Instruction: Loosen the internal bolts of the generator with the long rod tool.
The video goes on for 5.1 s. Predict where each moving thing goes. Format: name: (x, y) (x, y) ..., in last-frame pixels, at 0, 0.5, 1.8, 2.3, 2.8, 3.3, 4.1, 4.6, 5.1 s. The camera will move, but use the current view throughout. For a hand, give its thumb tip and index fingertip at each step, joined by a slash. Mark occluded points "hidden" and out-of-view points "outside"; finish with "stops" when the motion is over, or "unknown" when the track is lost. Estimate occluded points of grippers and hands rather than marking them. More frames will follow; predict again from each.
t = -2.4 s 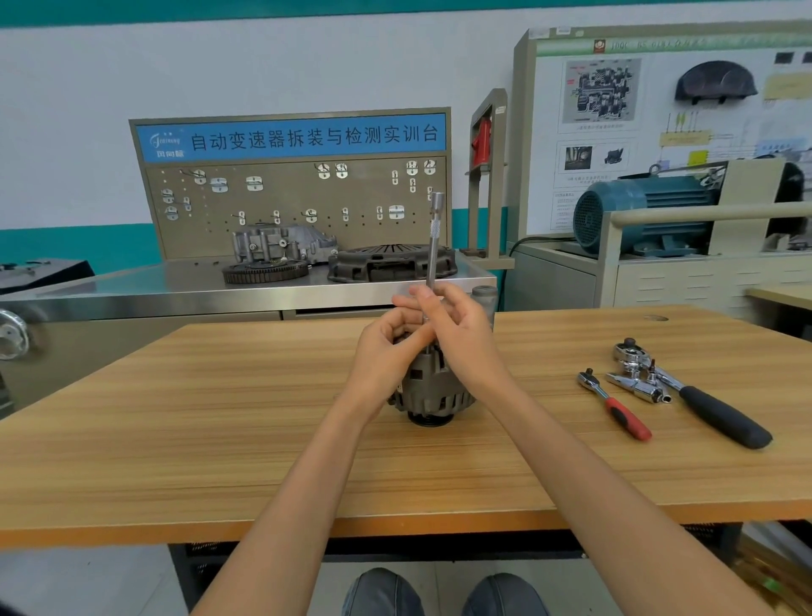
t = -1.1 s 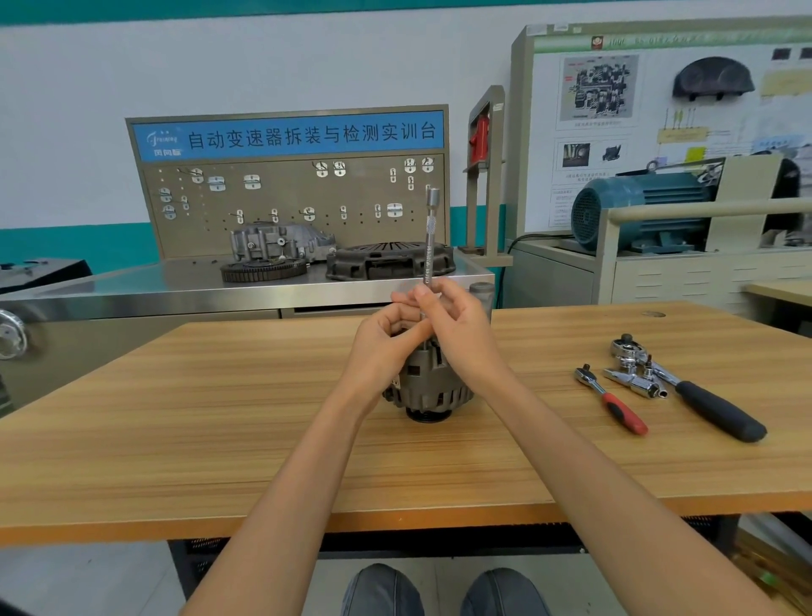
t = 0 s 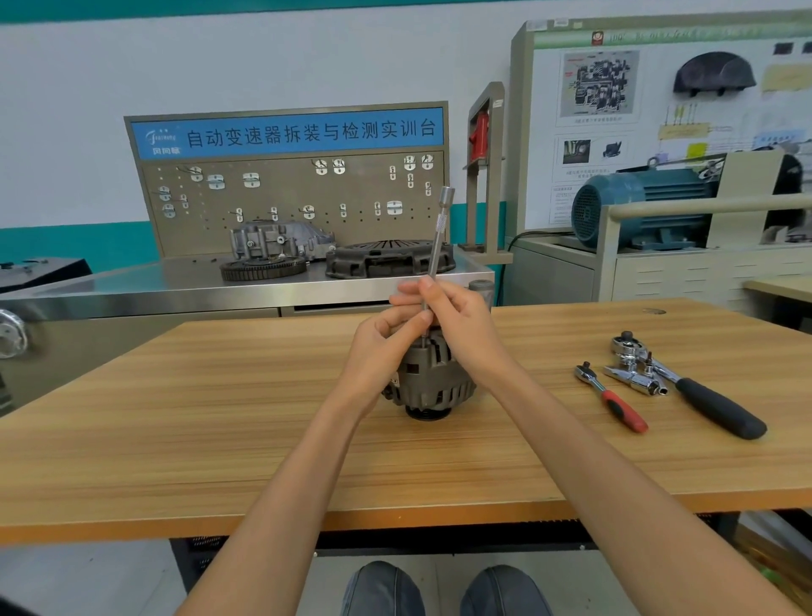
right hand: (422, 277)/(398, 283) (409, 287)/(399, 290) (418, 282)/(405, 292) (417, 281)/(394, 289) (413, 281)/(409, 286) (421, 281)/(396, 289) (411, 278)/(409, 279) (426, 279)/(400, 282) (419, 283)/(410, 293)

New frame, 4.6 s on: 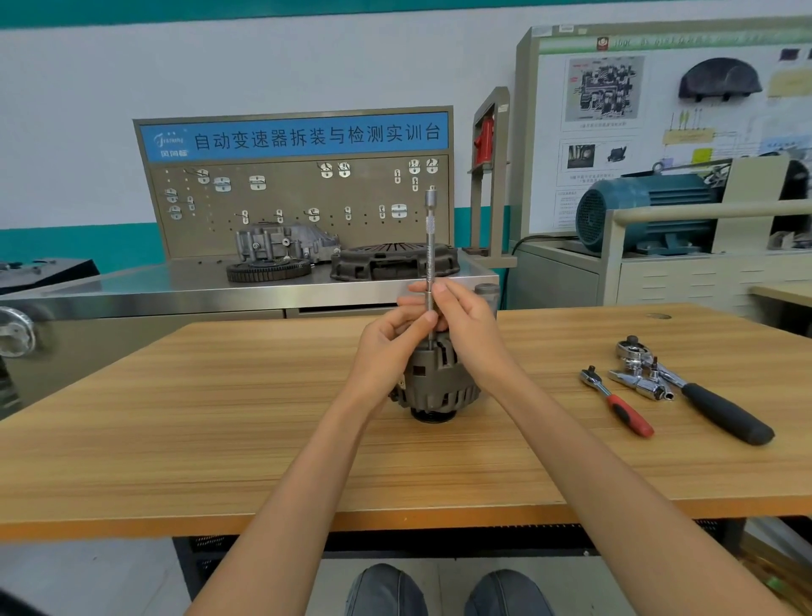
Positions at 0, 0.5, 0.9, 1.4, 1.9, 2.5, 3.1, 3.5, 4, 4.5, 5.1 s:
right hand: (433, 282)/(408, 285) (427, 285)/(417, 295) (429, 284)/(407, 288) (432, 285)/(409, 288) (426, 288)/(408, 290) (423, 288)/(412, 292) (416, 289)/(413, 288) (431, 287)/(406, 287) (430, 286)/(406, 293) (419, 289)/(415, 294) (424, 289)/(408, 291)

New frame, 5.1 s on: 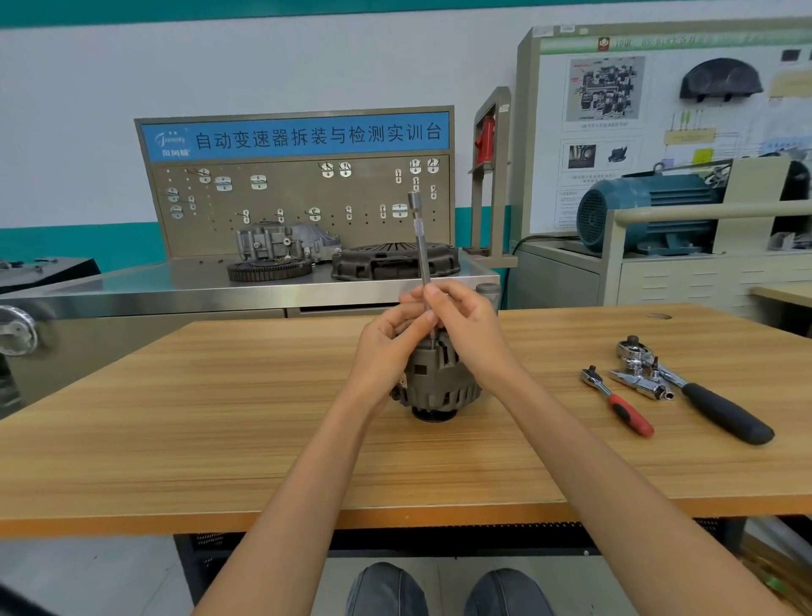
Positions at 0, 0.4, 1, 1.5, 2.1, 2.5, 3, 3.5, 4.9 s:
left hand: (432, 313)/(442, 305) (430, 309)/(441, 300) (436, 316)/(442, 309) (433, 314)/(442, 308) (436, 316)/(442, 310) (440, 314)/(435, 313) (437, 314)/(440, 308) (435, 312)/(442, 307) (441, 318)/(460, 319)
right hand: (425, 289)/(409, 290) (425, 283)/(414, 288) (433, 284)/(408, 284) (430, 286)/(406, 291) (429, 288)/(406, 294) (422, 286)/(410, 285) (419, 285)/(414, 285) (428, 283)/(408, 280) (433, 265)/(416, 271)

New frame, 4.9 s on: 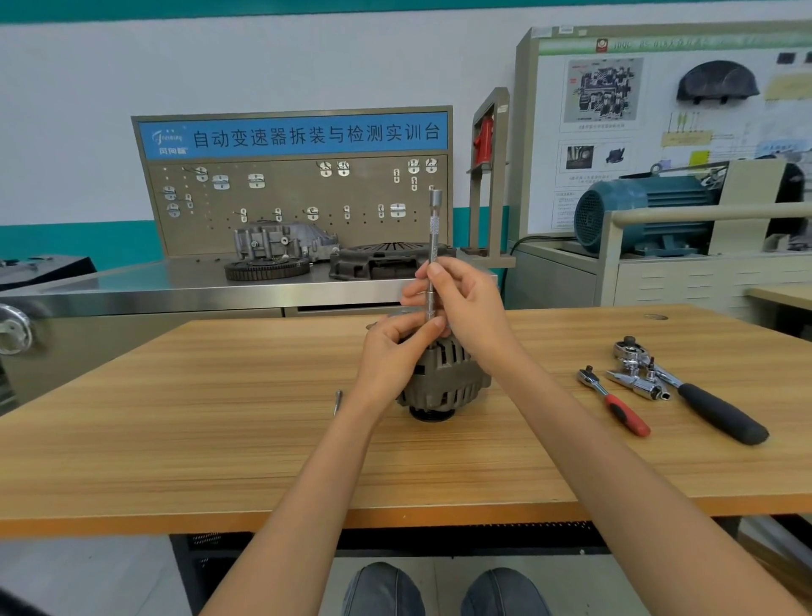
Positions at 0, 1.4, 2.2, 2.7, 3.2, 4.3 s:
left hand: (440, 318)/(459, 319) (439, 316)/(453, 337) (421, 312)/(452, 318) (435, 323)/(436, 316) (433, 314)/(446, 306) (443, 311)/(442, 314)
right hand: (432, 265)/(414, 271) (405, 215)/(416, 246) (404, 247)/(409, 275) (415, 274)/(418, 281) (424, 274)/(402, 280) (417, 291)/(419, 291)

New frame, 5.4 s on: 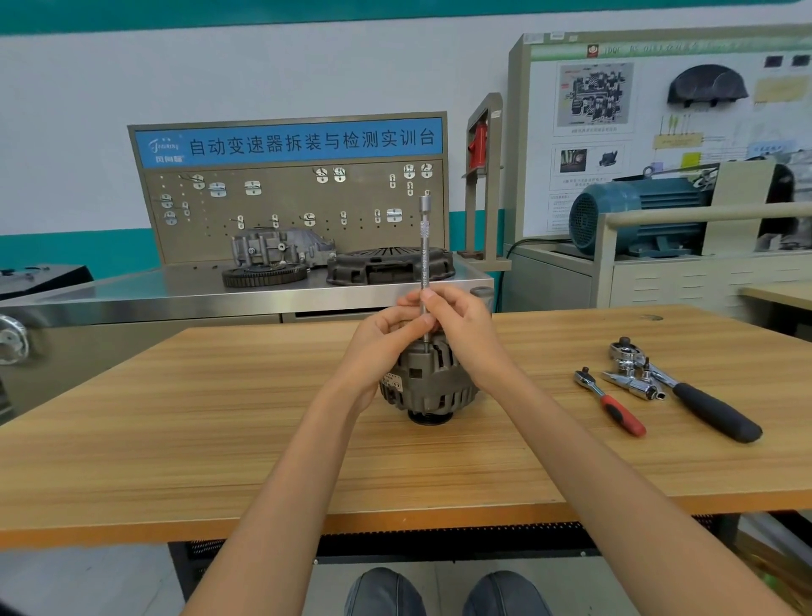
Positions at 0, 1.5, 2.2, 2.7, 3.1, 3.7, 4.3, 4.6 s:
right hand: (418, 290)/(404, 292) (421, 262)/(397, 264) (424, 275)/(403, 279) (426, 274)/(407, 278) (413, 279)/(410, 282) (415, 277)/(410, 280) (415, 276)/(409, 280) (422, 279)/(409, 286)

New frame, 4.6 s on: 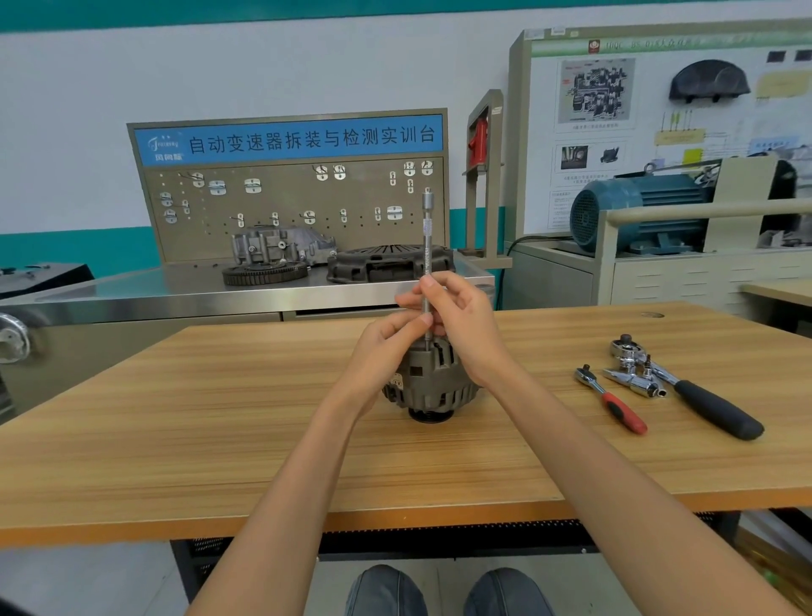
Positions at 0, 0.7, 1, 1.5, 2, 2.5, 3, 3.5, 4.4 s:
right hand: (422, 276)/(409, 283) (427, 280)/(405, 297) (418, 288)/(405, 297) (422, 284)/(404, 295) (419, 284)/(407, 302) (418, 283)/(410, 293) (426, 284)/(403, 295) (427, 281)/(407, 301) (430, 283)/(412, 296)

